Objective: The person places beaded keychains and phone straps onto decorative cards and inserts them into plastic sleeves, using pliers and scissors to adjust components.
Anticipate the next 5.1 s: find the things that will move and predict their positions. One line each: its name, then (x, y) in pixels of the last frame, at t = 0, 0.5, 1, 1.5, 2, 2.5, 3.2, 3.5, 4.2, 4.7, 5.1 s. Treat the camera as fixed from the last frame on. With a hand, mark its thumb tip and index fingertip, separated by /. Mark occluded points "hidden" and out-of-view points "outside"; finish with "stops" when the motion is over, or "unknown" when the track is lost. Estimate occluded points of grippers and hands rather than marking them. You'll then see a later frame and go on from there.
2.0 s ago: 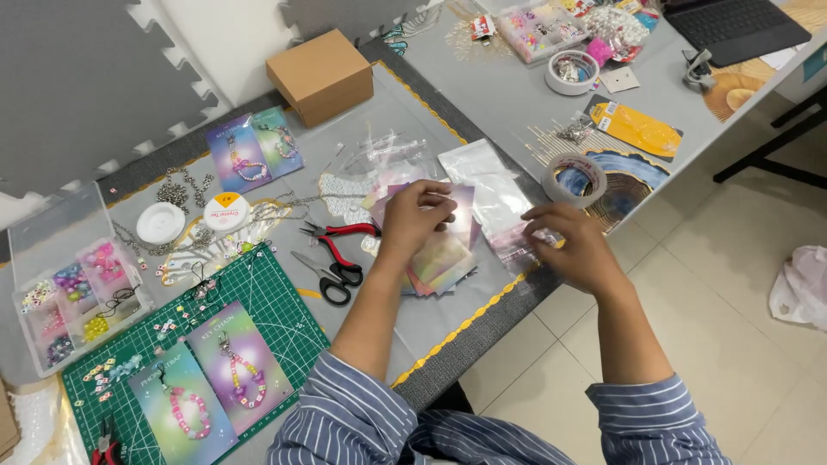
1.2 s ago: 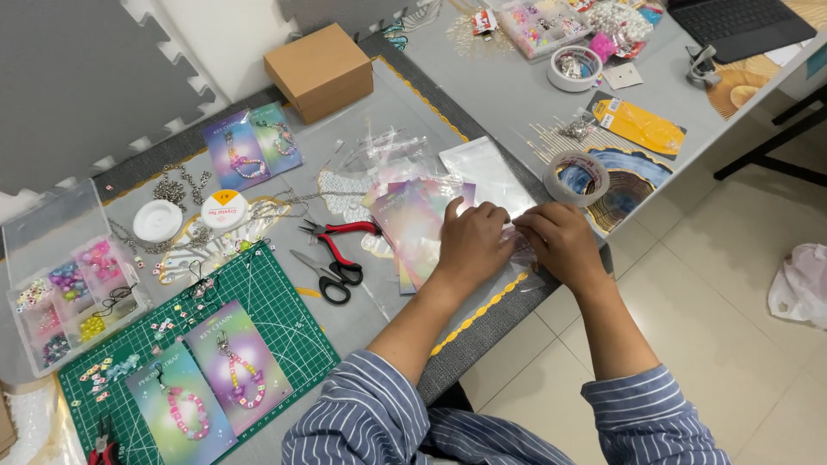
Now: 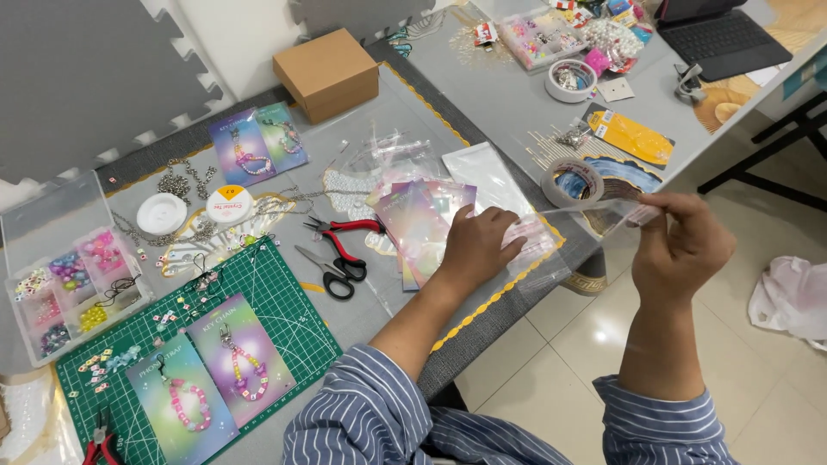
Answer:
purple card with beaded keychain: (240, 359) (240, 359) (240, 359) (240, 359) (240, 359) (240, 359) (240, 359) (240, 359) (240, 359) (292, 354) (346, 342)
clear plastic sleeve: (592, 211) (519, 191) (307, 321) (181, 353) (198, 357) (190, 374) (94, 406) (115, 420) (124, 398) (149, 383) (180, 361)
left hand: (523, 238)/(517, 218) (402, 255)/(429, 222) (260, 361)/(256, 334) (141, 394)/(113, 347) (137, 394)/(108, 357) (141, 394)/(127, 366) (52, 421)/(47, 410) (164, 457)/(101, 411) (107, 455)/(97, 425) (127, 402)/(146, 386) (225, 356)/(219, 333)
right hand: (650, 197)/(649, 201) (544, 184)/(545, 209) (355, 280)/(354, 273) (242, 295)/(242, 289) (267, 320)/(263, 301) (246, 340)/(244, 324) (145, 375)/(138, 360) (157, 397)/(146, 406) (239, 321)/(231, 304) (316, 306)/(314, 294) (391, 326)/(385, 311)

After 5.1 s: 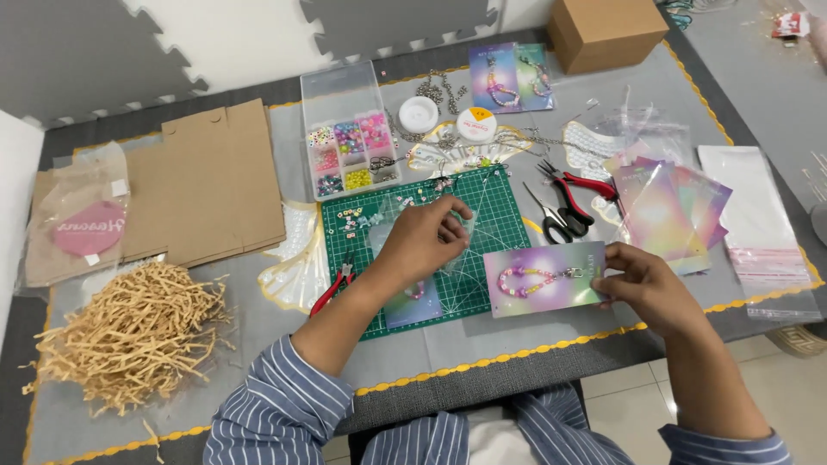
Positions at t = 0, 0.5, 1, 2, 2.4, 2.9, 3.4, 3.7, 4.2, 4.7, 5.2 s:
purple card with beaded keychain: (545, 279) (553, 282) (548, 288) (585, 278) (552, 289) (549, 301) (545, 300) (542, 287) (532, 284) (530, 283) (501, 273)
clear plastic sleeve: (442, 232) (444, 227) (450, 221) (474, 224) (449, 228) (450, 231) (450, 234) (457, 236) (461, 235) (464, 239) (482, 259)
left hand: (468, 244)/(471, 223) (468, 252)/(474, 247) (471, 255)/(476, 211) (503, 250)/(505, 265) (470, 270)/(489, 258) (484, 277)/(487, 257) (484, 276)/(492, 261) (490, 284)/(497, 266) (495, 280)/(505, 260) (496, 278)/(503, 250) (523, 289)/(538, 267)
right hand: (595, 283)/(590, 267) (601, 302)/(609, 295) (596, 308)/(602, 298) (632, 305)/(640, 297) (601, 311)/(607, 304) (598, 316)/(607, 309) (594, 317)/(601, 309) (587, 311)/(598, 307) (574, 312)/(578, 300) (571, 310)/(577, 302) (544, 303)/(549, 292)

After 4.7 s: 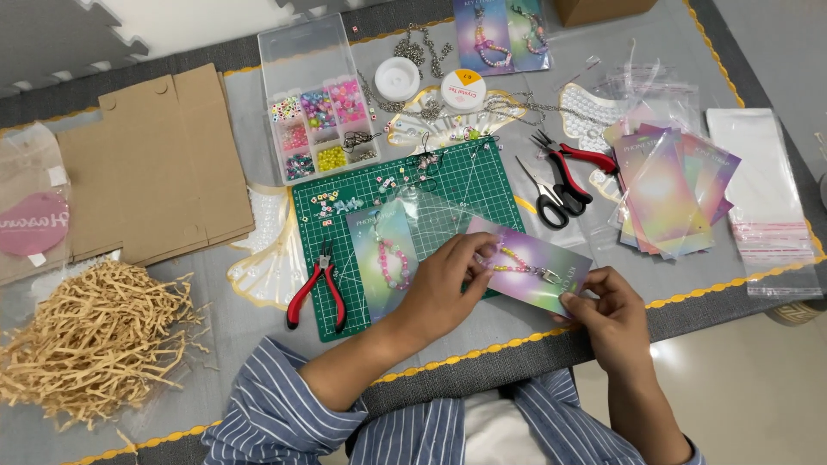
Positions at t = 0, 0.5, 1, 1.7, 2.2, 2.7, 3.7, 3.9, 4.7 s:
purple card with beaded keychain: (523, 266) (493, 258) (478, 256) (472, 257) (506, 259) (475, 276) (472, 257) stops
clear plastic sleeve: (452, 229) (473, 248) (478, 255) (477, 258) (512, 259) (476, 268) (472, 249) stops
left hand: (488, 270)/(495, 239) (517, 284)/(534, 260) (537, 299)/(551, 267) (552, 294)/(562, 265) (536, 260)/(547, 214) (462, 226)/(459, 202) (441, 201)/(436, 182) (433, 198)/(422, 173) (436, 206)/(434, 187)
right hand: (567, 296)/(573, 287) (539, 291)/(544, 278) (536, 290)/(539, 271) (532, 286)/(540, 273) (558, 267)/(564, 251) (494, 220)/(485, 215) (492, 193)/(491, 183) (491, 194)/(491, 174) (495, 200)/(495, 200)

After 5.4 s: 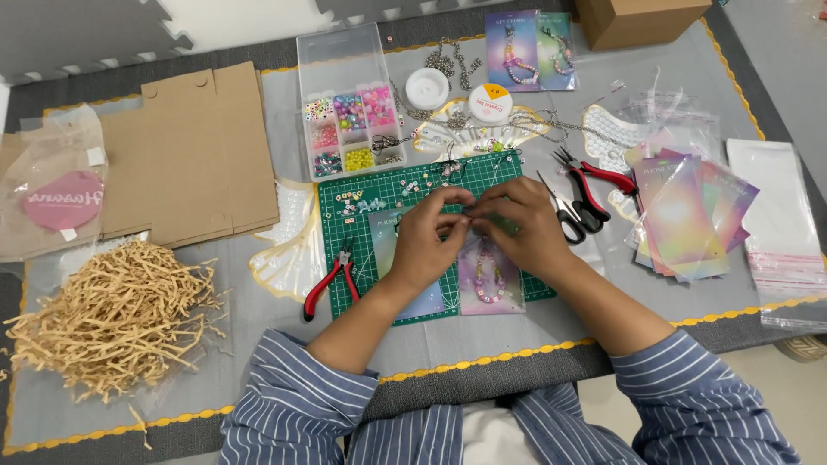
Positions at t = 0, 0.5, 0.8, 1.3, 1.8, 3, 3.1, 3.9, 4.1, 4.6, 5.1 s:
clear plastic sleeve: (490, 262) (489, 262) (491, 267) (492, 265) (499, 272) (483, 247) (484, 247) (484, 246) (485, 247) (487, 252) (490, 258)
left hand: (463, 221)/(470, 191) (463, 217)/(463, 191) (461, 217)/(459, 189) (464, 226)/(476, 204) (478, 230)/(486, 222) (458, 193)/(459, 186) (460, 194)/(459, 188) (455, 191)/(454, 179) (455, 192)/(453, 180) (460, 196)/(457, 184) (465, 202)/(464, 187)
right hand: (471, 217)/(473, 213) (474, 215)/(474, 218) (481, 211)/(471, 222) (479, 217)/(478, 223) (489, 229)/(491, 231) (569, 150)/(563, 115) (572, 157)/(563, 97) (580, 148)/(602, 112) (564, 146)/(564, 141) (590, 158)/(594, 173) (582, 154)/(599, 163)

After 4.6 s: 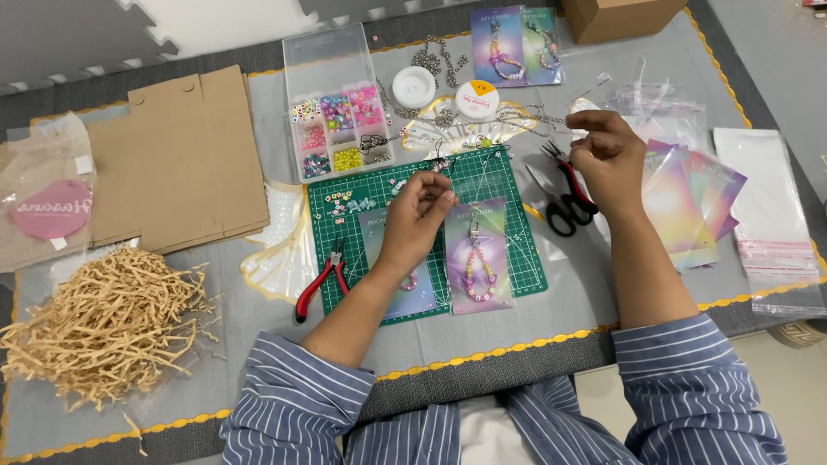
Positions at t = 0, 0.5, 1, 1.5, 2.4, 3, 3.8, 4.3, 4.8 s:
left hand: (450, 195)/(447, 183) (455, 201)/(453, 186) (451, 197)/(448, 182) (451, 197)/(446, 182) (444, 193)/(439, 178) (445, 203)/(447, 191) (457, 211)/(451, 191) (454, 210)/(448, 201) (457, 207)/(453, 200)
right hand: (578, 153)/(583, 168) (571, 149)/(588, 157) (571, 136)/(582, 123) (569, 135)/(590, 126) (501, 209)/(502, 173) (490, 208)/(492, 186) (491, 206)/(493, 184) (496, 203)/(496, 191) (498, 200)/(495, 190)

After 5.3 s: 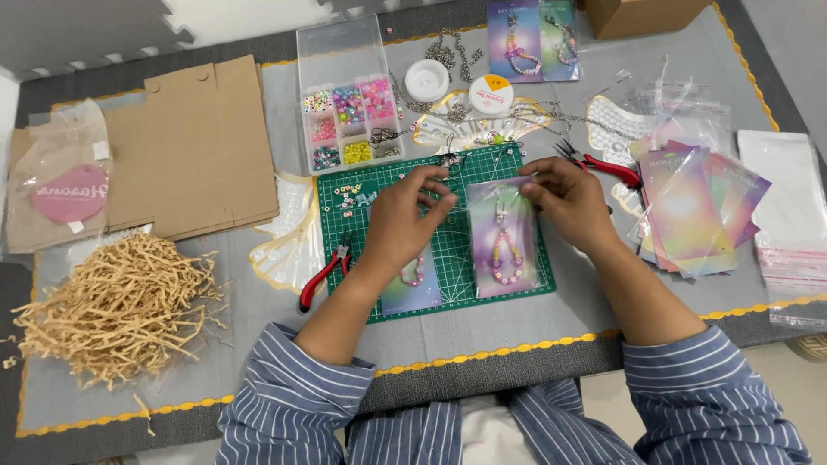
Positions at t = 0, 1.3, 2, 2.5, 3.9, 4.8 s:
purple card with beaded keychain: (503, 238) (485, 233) (501, 238) stops
clear plastic sleeve: (503, 238) (485, 233) (501, 238) stops
clear plastic sleeve: (689, 207) (689, 207) (689, 207) (689, 207) (691, 216) (356, 173)
left hand: (451, 199)/(447, 172) (385, 236)/(386, 216) (377, 234)/(377, 210) (390, 242)/(388, 212) (620, 271)/(619, 230) (327, 165)/(321, 158)
right hand: (522, 189)/(521, 172) (507, 186)/(503, 168) (511, 179)/(509, 159) (431, 223)/(425, 204) (736, 236)/(772, 198) (433, 227)/(425, 203)

